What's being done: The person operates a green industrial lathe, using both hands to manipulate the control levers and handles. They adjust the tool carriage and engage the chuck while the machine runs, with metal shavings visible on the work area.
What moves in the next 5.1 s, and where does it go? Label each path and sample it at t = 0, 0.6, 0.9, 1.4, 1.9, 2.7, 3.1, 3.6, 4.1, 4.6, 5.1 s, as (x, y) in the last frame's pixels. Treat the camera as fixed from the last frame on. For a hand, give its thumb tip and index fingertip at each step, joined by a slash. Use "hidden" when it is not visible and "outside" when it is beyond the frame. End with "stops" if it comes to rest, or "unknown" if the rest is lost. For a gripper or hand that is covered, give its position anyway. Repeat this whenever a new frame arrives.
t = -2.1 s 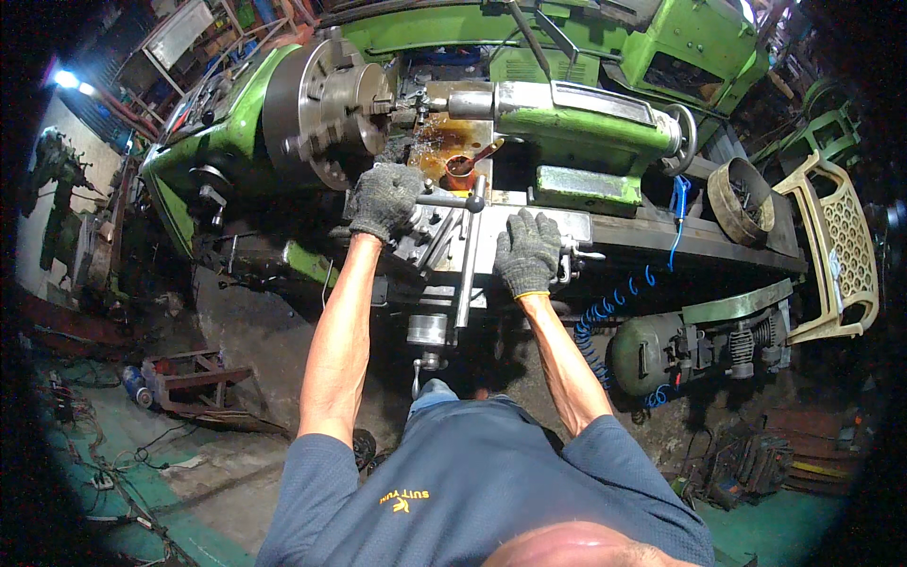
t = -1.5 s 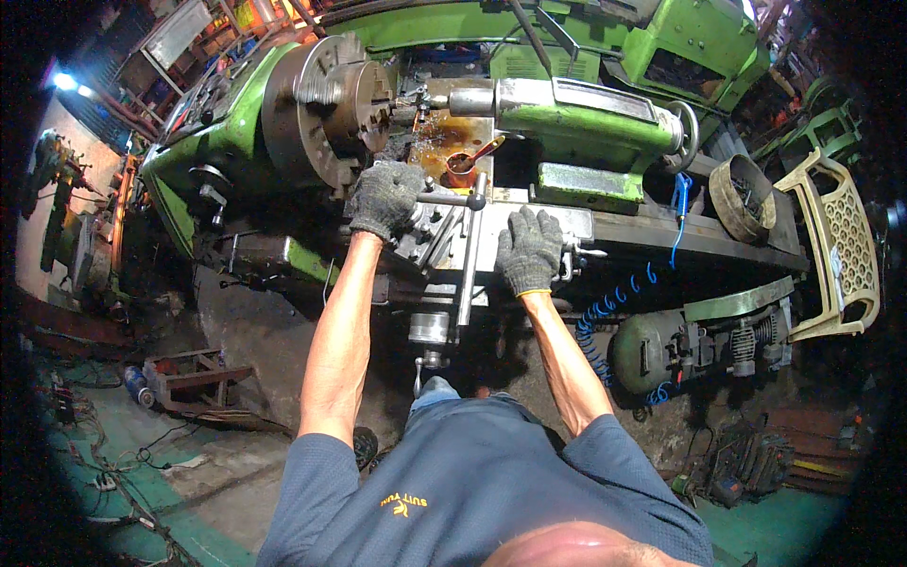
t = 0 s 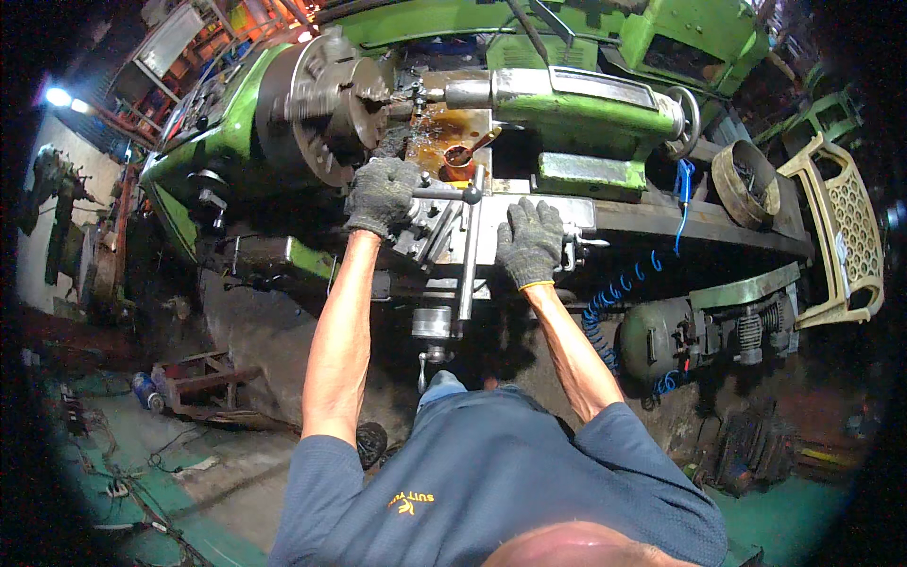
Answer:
blue air blow gun: (685, 177) (685, 177) (685, 177) (685, 177) (685, 177) (685, 177) (684, 175) (701, 190) (493, 91) (468, 98) (471, 95)
left hand: (413, 178)/(411, 178) (407, 180)/(405, 179) (413, 176)/(412, 178) (410, 184)/(413, 180) (410, 190)/(412, 183) (480, 223)/(470, 216) (457, 227)/(448, 207) (467, 193)/(452, 206) (478, 170)/(464, 180) stops
right hand: (505, 229)/(516, 210) (555, 215)/(564, 200) (667, 206)/(674, 206) (680, 183)/(695, 178) (697, 124)/(708, 122) (705, 169)/(708, 159) (677, 196)/(684, 187) (687, 211)/(680, 198) (506, 117)/(505, 98) (485, 119)/(476, 98) (481, 119)/(482, 103)

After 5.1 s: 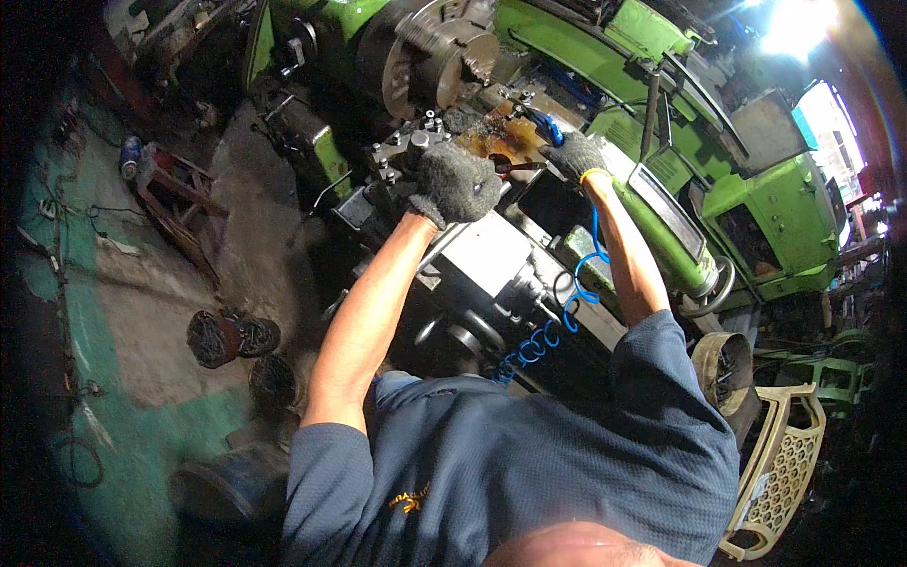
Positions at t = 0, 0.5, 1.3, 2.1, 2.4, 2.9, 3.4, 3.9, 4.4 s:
blue air blow gun: (546, 125) (531, 111) (527, 105) (526, 105) (526, 105) (545, 127) (542, 126) (571, 158) (674, 378)
left hand: (497, 183)/(479, 183) (493, 183)/(475, 182) (493, 188)/(470, 189) (487, 191)/(472, 187) (490, 190)/(472, 188) (488, 186)/(468, 186) (480, 193)/(468, 182) (486, 192)/(468, 187) (469, 184)/(463, 186)
right hand: (540, 150)/(552, 139) (524, 135)/(538, 136) (518, 125)/(533, 142) (516, 126)/(530, 140) (519, 136)/(526, 138) (534, 153)/(550, 146) (530, 153)/(546, 126) (553, 181)/(566, 182) (662, 364)/(658, 366)

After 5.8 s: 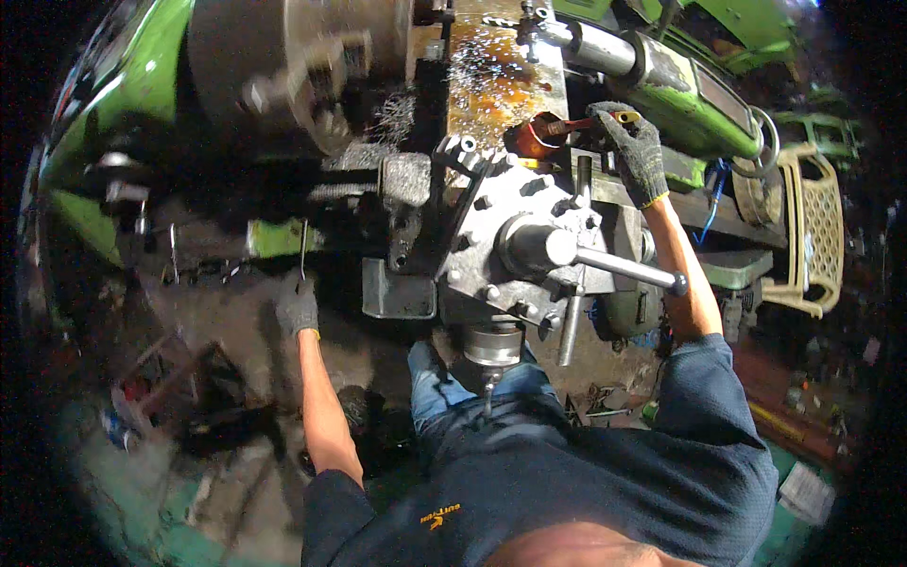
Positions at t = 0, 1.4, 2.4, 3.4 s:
wooden-handled oil brush: (584, 123) (600, 138) (577, 32) (618, 138)
bent metal control lever with knob: (303, 252) (302, 258) (287, 244) (287, 244)
left hand: (308, 279)/(294, 275) (314, 286)/(313, 289) (329, 342)/(326, 342) (495, 279)/(482, 240)
right hand: (601, 118)/(595, 111) (612, 151)/(608, 132) (591, 35)/(590, 30) (706, 181)/(704, 177)

